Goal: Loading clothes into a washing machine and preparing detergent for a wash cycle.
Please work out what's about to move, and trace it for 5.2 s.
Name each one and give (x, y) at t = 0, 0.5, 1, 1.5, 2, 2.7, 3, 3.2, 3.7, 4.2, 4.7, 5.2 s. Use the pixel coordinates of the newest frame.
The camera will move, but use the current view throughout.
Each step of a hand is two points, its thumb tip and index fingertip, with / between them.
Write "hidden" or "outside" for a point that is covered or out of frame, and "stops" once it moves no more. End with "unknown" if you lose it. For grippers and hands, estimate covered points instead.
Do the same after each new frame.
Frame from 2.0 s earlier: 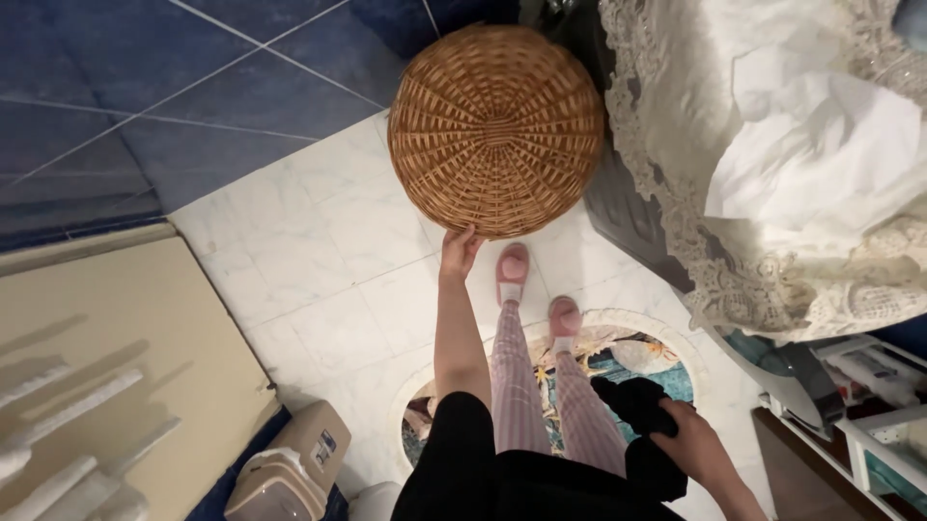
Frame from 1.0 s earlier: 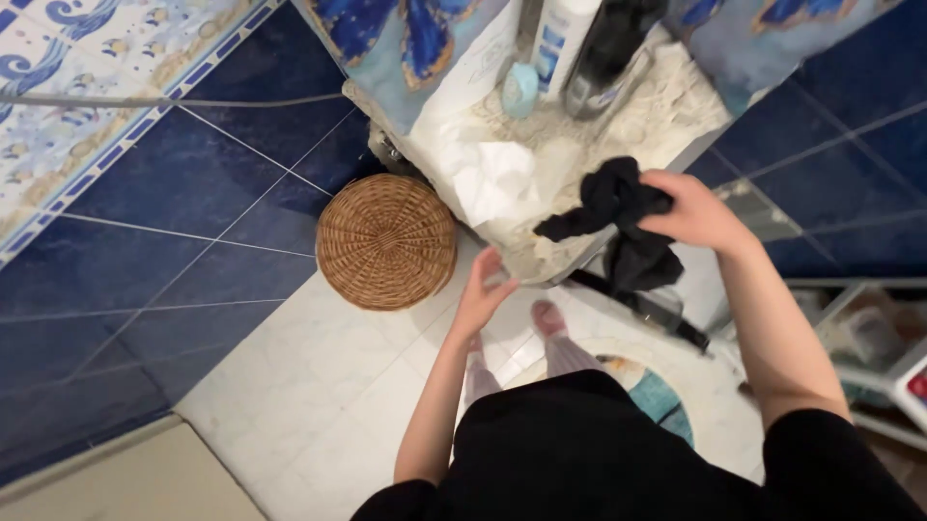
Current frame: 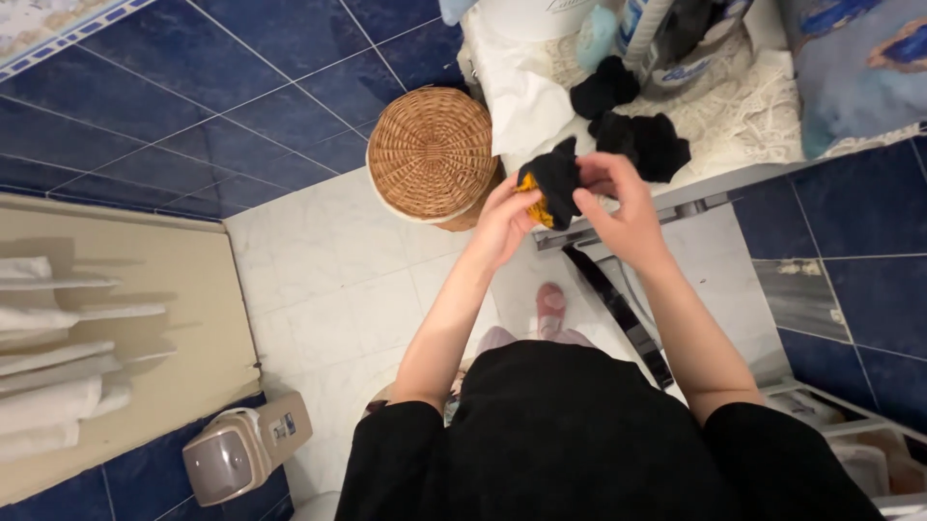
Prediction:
black sock with orange pattern: (550, 185) (479, 302) (497, 350) (649, 321) hidden hidden hidden hidden hidden hidden hidden hidden
black sock: (660, 148) (660, 148) (660, 148) (660, 148) (660, 148) (694, 118) (692, 204) (661, 269) (614, 307) hidden hidden hidden
dark gray sock: (614, 137) (614, 137) (614, 137) (614, 137) (614, 137) (614, 137) (614, 137) (614, 137) (614, 137) (645, 136) (635, 152) (599, 278)
left hand: (528, 192)/(541, 172) (413, 298)/(420, 281) (442, 358)/(449, 343) (529, 384)/(531, 375) (577, 276)/(581, 264) (668, 103)/(670, 94) (683, 147)/(685, 151) (677, 228)/(674, 226) (624, 290)/(619, 270) (638, 178)/(626, 139) (602, 179)/(602, 153) (572, 313)/(572, 284)
right hand: (579, 196)/(582, 163) (527, 303)/(528, 288) (527, 363)/(518, 357) (660, 319)/(655, 311) (685, 231)/(677, 222) (712, 303)/(707, 296) (755, 257)/(732, 234) (695, 299)/(699, 238) (620, 298)/(630, 278) (673, 228)/(664, 216) (706, 252)/(691, 244) (613, 295)/(620, 282)

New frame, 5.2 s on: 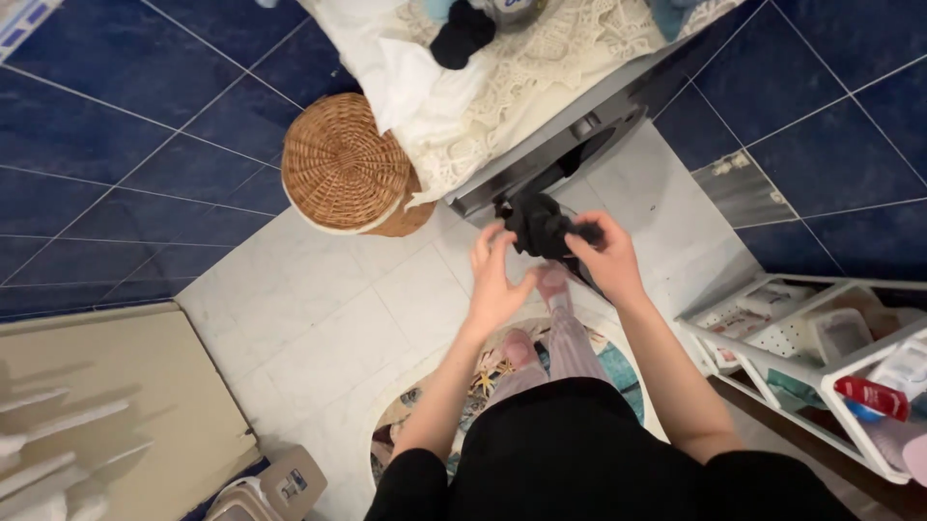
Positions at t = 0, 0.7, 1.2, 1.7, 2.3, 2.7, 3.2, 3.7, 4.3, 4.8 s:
dark gray sock: (545, 227) (548, 346) (533, 411) (499, 339) (619, 242) hidden hidden hidden hidden hidden
black sock: (462, 35) (462, 35) (462, 35) (462, 35) (462, 35) (462, 35) (503, 15) (528, 179) (513, 334) (615, 360)
left hand: (531, 271)/(519, 241) (536, 349)/(541, 340) (555, 338)/(566, 340) (425, 340)/(429, 337) (582, 312)/(576, 277) (535, 198)/(536, 183) (487, 31)/(478, 12) (492, 202)/(487, 186) (502, 333)/(496, 321) (618, 309)/(625, 316)
right hand: (568, 242)/(572, 227) (554, 316)/(554, 289) (586, 406)/(530, 375) (576, 346)/(566, 334) (620, 252)/(623, 248) (626, 158)/(616, 157) (659, 261)/(653, 260) (622, 187)/(594, 190) (517, 346)/(519, 314) (639, 376)/(613, 346)

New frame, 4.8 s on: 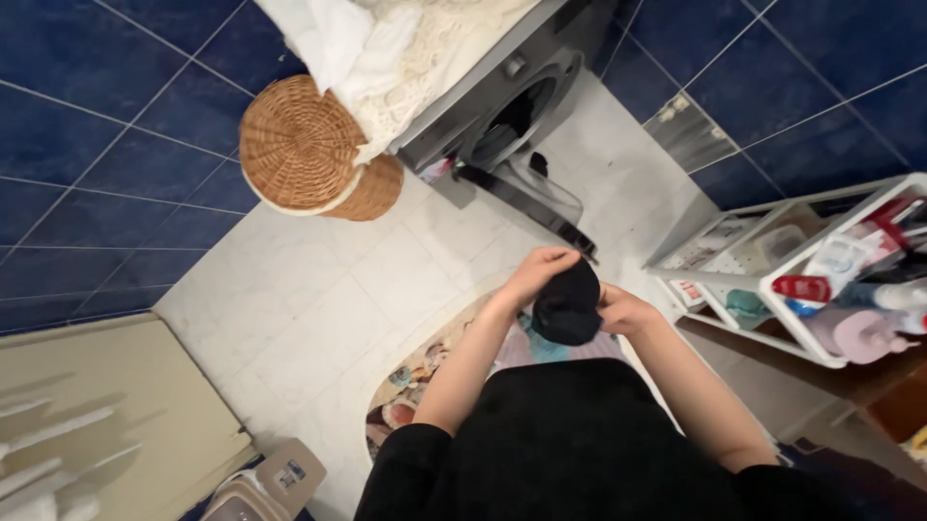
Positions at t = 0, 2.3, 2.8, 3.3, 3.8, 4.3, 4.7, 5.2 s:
black sock: (568, 302) (542, 152) (545, 113) hidden hidden hidden hidden hidden
round washing machine door: (529, 203) hidden hidden (501, 252) (528, 220) (548, 248) (554, 253) (546, 233)
right hand: (591, 315)/(565, 289) (545, 131)/(564, 99) (534, 92)/(540, 79) (561, 126)/(560, 105) (544, 133)/(539, 110) (654, 262)/(652, 251) (738, 329)/(736, 328) (593, 187)/(598, 188)

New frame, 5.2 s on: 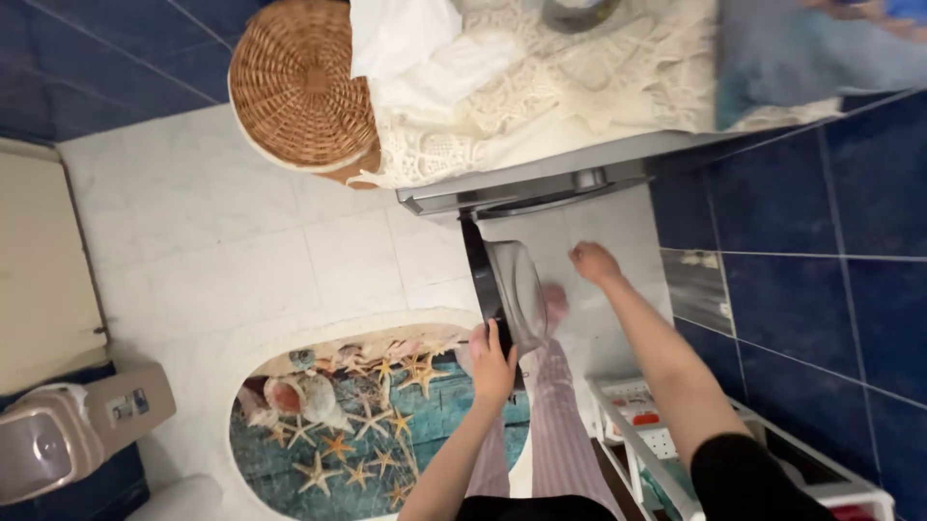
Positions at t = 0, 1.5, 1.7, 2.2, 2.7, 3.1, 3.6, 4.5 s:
round washing machine door: (501, 294) (529, 286) (549, 272) (573, 254) (562, 231) (579, 217) (587, 213) (587, 213)
blue butterfly pillow: (823, 51) (823, 51) (823, 51) (823, 51) (823, 51) (823, 51) (895, 10) outside
left hand: (516, 350)/(489, 322) (559, 345)/(531, 300) (561, 308)/(557, 282) (459, 362)/(462, 349) (437, 391)/(437, 379) (438, 383)/(438, 372) (399, 326)/(399, 314) (450, 143)/(456, 125)
right hand: (571, 254)/(576, 256) (623, 326)/(624, 324) (618, 330)/(626, 325) (614, 288)/(625, 271) (609, 251)/(608, 239) (615, 239)/(613, 228) outside outside

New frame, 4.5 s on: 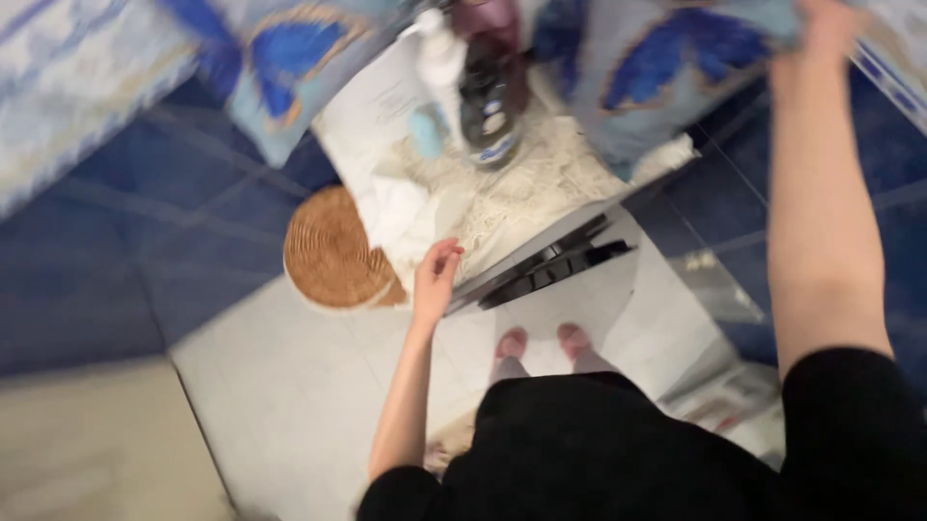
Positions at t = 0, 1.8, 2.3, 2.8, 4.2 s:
gray plastic laundry basket with clothes: hidden outside outside (672, 460) (375, 225)
blue butterfly pillow: (681, 72) hidden (652, 121) stops
left hand: (453, 260)/(453, 247) outside outside (528, 476)/(529, 452) (321, 272)/(317, 265)

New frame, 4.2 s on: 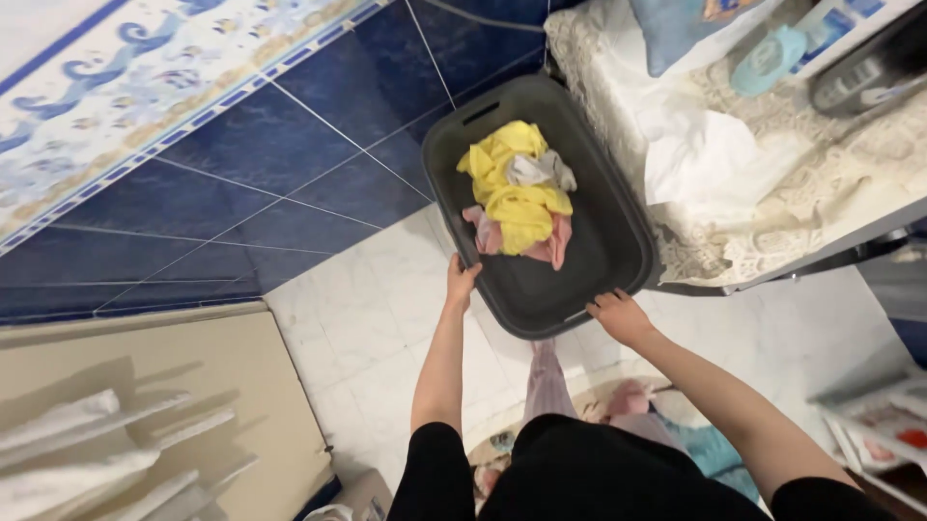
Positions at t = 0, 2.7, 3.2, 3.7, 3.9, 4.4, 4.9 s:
gray plastic laundry basket with clothes: (539, 205) (578, 250) stops
blue butterfly pillow: hidden hidden (601, 151) (530, 236) stops
blue butterfly pillow: (695, 26) hidden hidden hidden (508, 133) (469, 110) (414, 76)

